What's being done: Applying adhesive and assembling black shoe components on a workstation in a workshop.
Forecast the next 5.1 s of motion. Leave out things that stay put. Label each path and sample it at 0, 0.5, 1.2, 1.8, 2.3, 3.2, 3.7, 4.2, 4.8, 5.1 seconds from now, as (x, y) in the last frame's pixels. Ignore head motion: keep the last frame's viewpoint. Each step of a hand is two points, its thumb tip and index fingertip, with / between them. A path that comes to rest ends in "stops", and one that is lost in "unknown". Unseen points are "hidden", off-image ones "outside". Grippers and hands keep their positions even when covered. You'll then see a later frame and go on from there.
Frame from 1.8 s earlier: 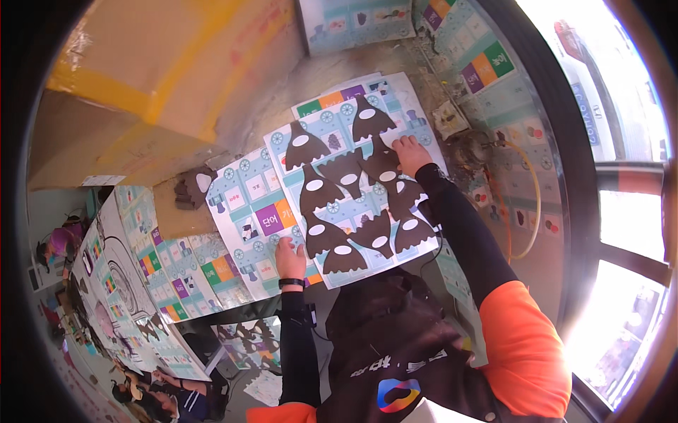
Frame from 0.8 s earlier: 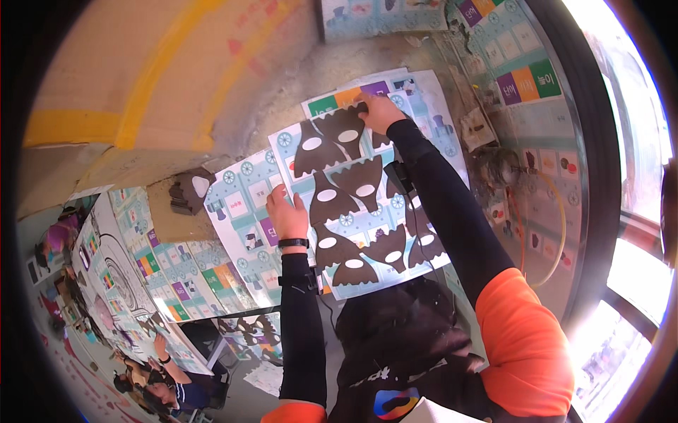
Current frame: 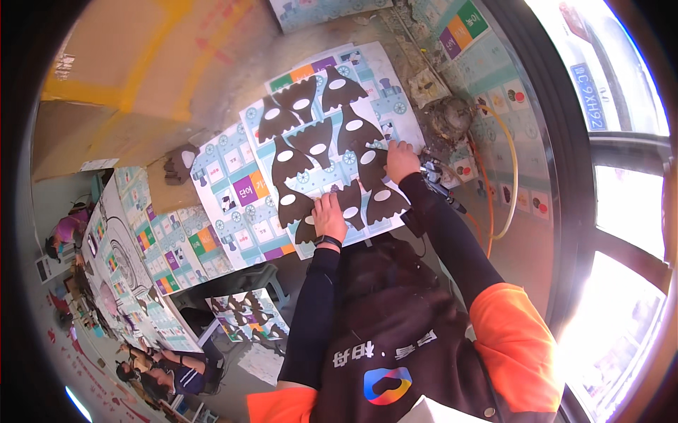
black adhesive spray gun: (432, 172) (432, 172) (422, 172) (397, 202) (397, 202) (404, 207) (407, 190) (381, 214) (363, 219) (370, 221)
left hand: (339, 212)/(334, 194) (342, 217)/(341, 200) (367, 204)/(371, 186) (368, 208)/(370, 176) (368, 210)/(372, 177) (367, 212)/(371, 176) (367, 209)/(361, 174) (350, 230)/(331, 210) (330, 224)/(331, 203) (331, 224)/(331, 203)
right hand: (390, 158)/(391, 148) (375, 148)/(369, 145) (436, 185)/(429, 163) (405, 217)/(403, 209) (403, 217)/(401, 209) (411, 217)/(408, 208) (411, 207)/(404, 197) (391, 228)/(384, 216) (376, 229)/(371, 218) (383, 231)/(379, 221)

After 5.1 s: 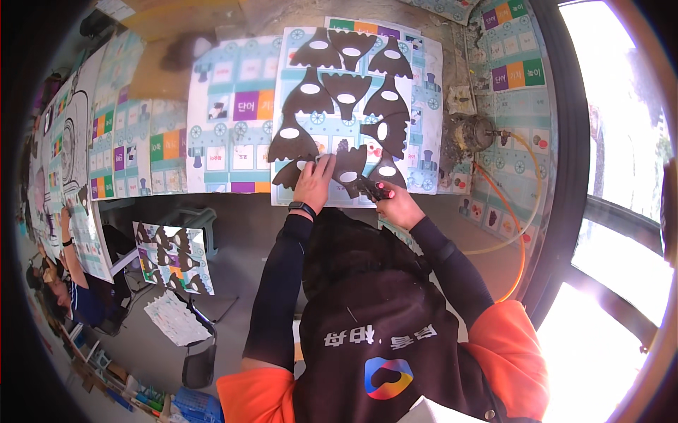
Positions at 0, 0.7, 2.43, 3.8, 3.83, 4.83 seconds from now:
black adhesive spray gun: (372, 189) (375, 190) (329, 180) (324, 185) (323, 185) (323, 153)
black scalloped shoe piece: (290, 173) (290, 174) (310, 180) stops
left hand: (321, 178)/(333, 157) (320, 179)/(333, 158) (289, 194)/(291, 182) (290, 189)/(286, 154) (290, 190)/(286, 154) (277, 152)/(271, 147)
right hand: (379, 204)/(375, 194) (385, 205)/(380, 192) (332, 199)/(333, 187) (332, 203)/(332, 194) (330, 204)/(330, 195) (319, 173)/(322, 160)

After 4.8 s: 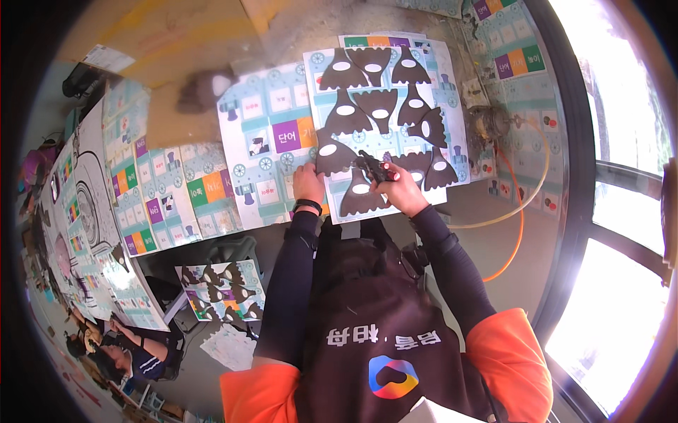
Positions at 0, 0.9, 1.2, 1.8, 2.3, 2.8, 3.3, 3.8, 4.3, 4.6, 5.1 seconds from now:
black adhesive spray gun: (376, 169) (358, 163) (357, 154) (354, 159) (361, 163) (416, 136) (373, 128) (367, 134) (369, 128) (374, 133) (376, 133)
black scalloped shoe piece: (334, 155) (334, 157) (332, 157) (331, 156) (330, 155) (352, 134) stops
black scalloped shoe piece: (346, 116) (346, 116) (346, 116) (346, 116) (346, 116) (356, 112) (347, 131) stops
left hand: (322, 173)/(314, 169) (332, 178)/(322, 180) (332, 177)/(322, 180) unknown
right hand: (377, 188)/(375, 175) (361, 177)/(358, 170) (361, 167)/(361, 160) (360, 171)/(357, 161) (365, 175)/(364, 166) (418, 155)/(410, 144) (377, 143)/(373, 138) (374, 150)/(369, 143) (372, 141)/(370, 135) (377, 144)/(376, 138) (378, 148)/(374, 140)

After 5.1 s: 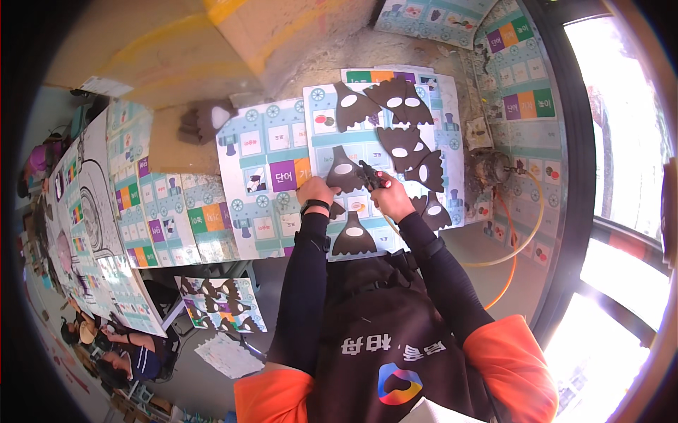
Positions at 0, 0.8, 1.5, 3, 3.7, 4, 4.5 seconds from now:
black adhesive spray gun: (373, 177) (438, 180) (405, 181) (401, 181) (398, 185) (430, 186) (455, 191)
black scalloped shoe piece: (344, 173) (334, 168) (290, 181) stops
black scalloped shoe piece: (396, 145) (396, 145) (372, 160) (372, 161) (373, 161) (352, 155) (356, 156)
left hand: (338, 190)/(322, 189) (335, 171)/(319, 162) (354, 164)/(345, 155) (353, 162)/(345, 155) (354, 162)/(345, 153) (334, 160)/(321, 153) (400, 176)/(398, 170)
right hand: (374, 192)/(371, 183) (434, 196)/(430, 183) (406, 198)/(403, 186) (405, 196)/(403, 185) (404, 200)/(400, 188) (431, 202)/(425, 191) (452, 202)/(448, 194)

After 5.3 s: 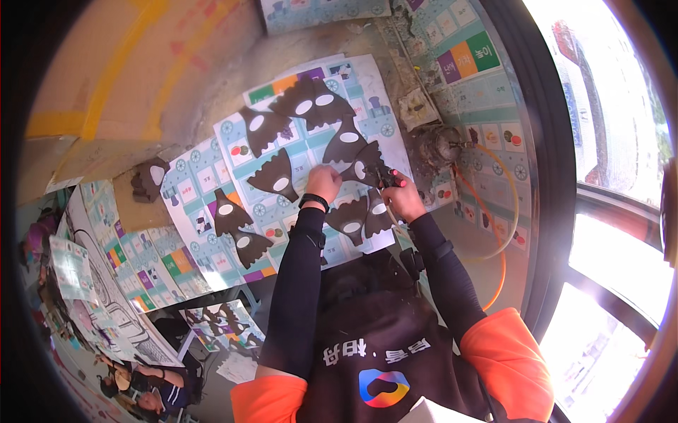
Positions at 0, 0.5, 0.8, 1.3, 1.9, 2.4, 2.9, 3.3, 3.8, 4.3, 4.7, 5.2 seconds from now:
black adhesive spray gun: (387, 177) (388, 185) (389, 174) (385, 191) (387, 152) (375, 144) (383, 149) (373, 150) (378, 151) (382, 145) (379, 138) (344, 83)
black scalloped shoe piece: (364, 166) (364, 166) (366, 166) (364, 166) (348, 194) stops
left hand: (339, 176)/(334, 177) (338, 176)/(333, 177) (339, 176)/(335, 177) (338, 178)/(333, 178) (321, 159)/(313, 154) (334, 165)/(324, 161) stops
right hand: (386, 194)/(384, 188) (389, 200)/(386, 195) (388, 189)/(386, 182) (390, 206)/(385, 198) (385, 171)/(380, 158) (375, 162)/(374, 156) (382, 169)/(380, 163) (376, 170)/(374, 165) (381, 169)/(378, 163) (384, 164)/(381, 158) (379, 159)/(374, 150) (345, 101)/(343, 101)

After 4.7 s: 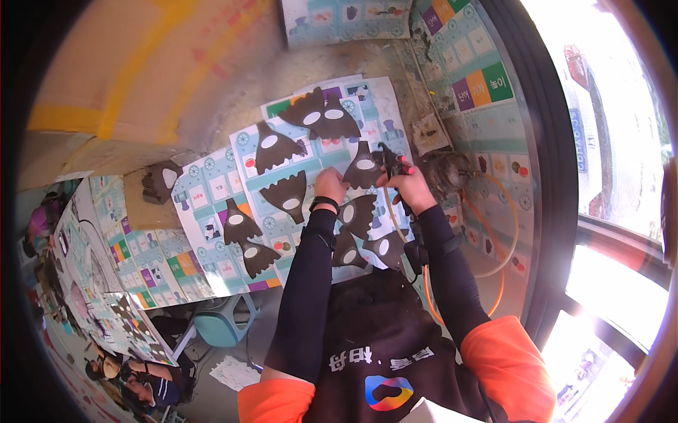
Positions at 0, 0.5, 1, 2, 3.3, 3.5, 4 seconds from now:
black adhesive spray gun: (392, 162) (361, 105) (353, 112) (357, 114) (291, 155) (289, 158) (297, 156)
black scalloped shoe piece: (274, 147) (274, 147) (274, 147) (274, 147) (272, 167) stops
left hand: (347, 184)/(338, 178) (349, 185)/(339, 179) (350, 186)/(341, 180) (349, 185)/(340, 179) (267, 177)/(256, 174) stops
right hand: (391, 183)/(386, 173) (361, 123)/(359, 123) (355, 135)/(355, 134) (359, 134)/(358, 132) (292, 172)/(293, 174) (291, 176)/(293, 178) (299, 171)/(302, 173)

